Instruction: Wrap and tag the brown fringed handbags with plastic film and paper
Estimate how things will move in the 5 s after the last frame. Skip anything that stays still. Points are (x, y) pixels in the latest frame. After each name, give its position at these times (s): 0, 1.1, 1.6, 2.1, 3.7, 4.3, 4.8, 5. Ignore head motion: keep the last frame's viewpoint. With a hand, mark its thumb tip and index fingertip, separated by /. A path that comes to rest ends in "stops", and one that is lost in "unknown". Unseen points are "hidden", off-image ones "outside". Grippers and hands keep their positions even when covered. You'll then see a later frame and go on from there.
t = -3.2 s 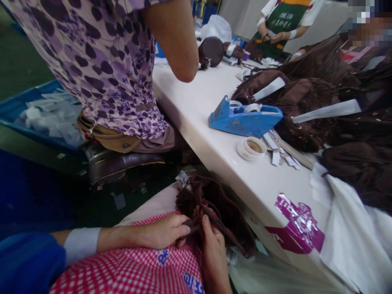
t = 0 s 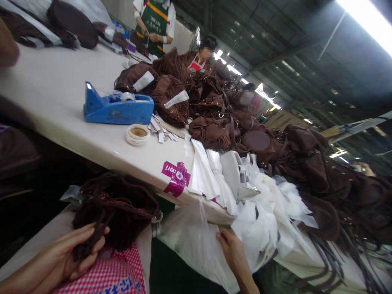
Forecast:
brown fringed handbag: hidden (115, 212) (115, 213) (111, 214) (115, 211) (118, 208) (120, 206) (122, 204)
small white wrapping paper sheet: hidden (239, 238) (192, 250) (124, 268) (96, 260) (89, 254) (97, 247) (103, 238)
right hand: (217, 234)/(219, 236) (242, 248)/(241, 238) unknown

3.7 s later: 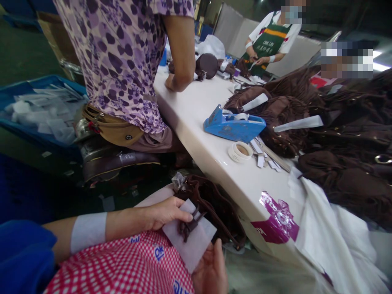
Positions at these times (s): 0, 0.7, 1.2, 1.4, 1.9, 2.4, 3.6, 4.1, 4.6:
small white wrapping paper sheet: (190, 237) (187, 229) (190, 227) (194, 222) (192, 229) (195, 219) (189, 222) (196, 225) (194, 227)
left hand: (193, 224)/(194, 220) (194, 217)/(192, 214) (193, 215)/(195, 211) (197, 216)/(196, 214) (194, 215)/(197, 210) (202, 213)/(198, 206) (192, 212)/(191, 213) (195, 215)/(195, 212) (202, 218)/(194, 220)
right hand: (216, 239)/(191, 227) (201, 220)/(190, 217) (202, 216)/(191, 214) (205, 211)/(194, 211) (201, 226)/(194, 217) (204, 215)/(198, 212) (198, 214)/(192, 209) (201, 213)/(197, 209) unknown

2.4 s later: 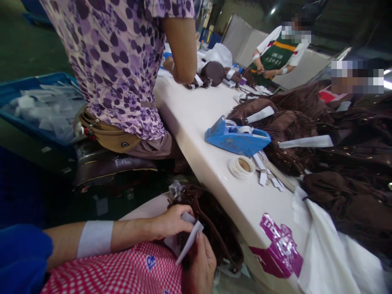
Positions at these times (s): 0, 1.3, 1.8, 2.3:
brown fringed handbag: (208, 219) (207, 224) (211, 227) (207, 224)
small white wrapping paper sheet: (189, 237) (181, 241) (189, 245) (187, 246)
left hand: (196, 232)/(193, 223) (186, 230)/(185, 231) (189, 235)/(190, 230) (196, 238)/(188, 237)

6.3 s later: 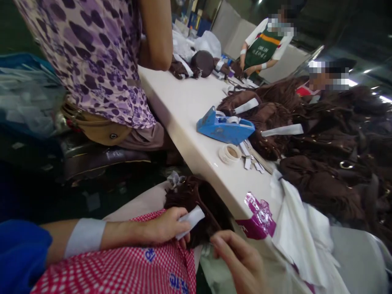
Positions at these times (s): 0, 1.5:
left hand: (195, 229)/(191, 226) (189, 220)/(195, 217)

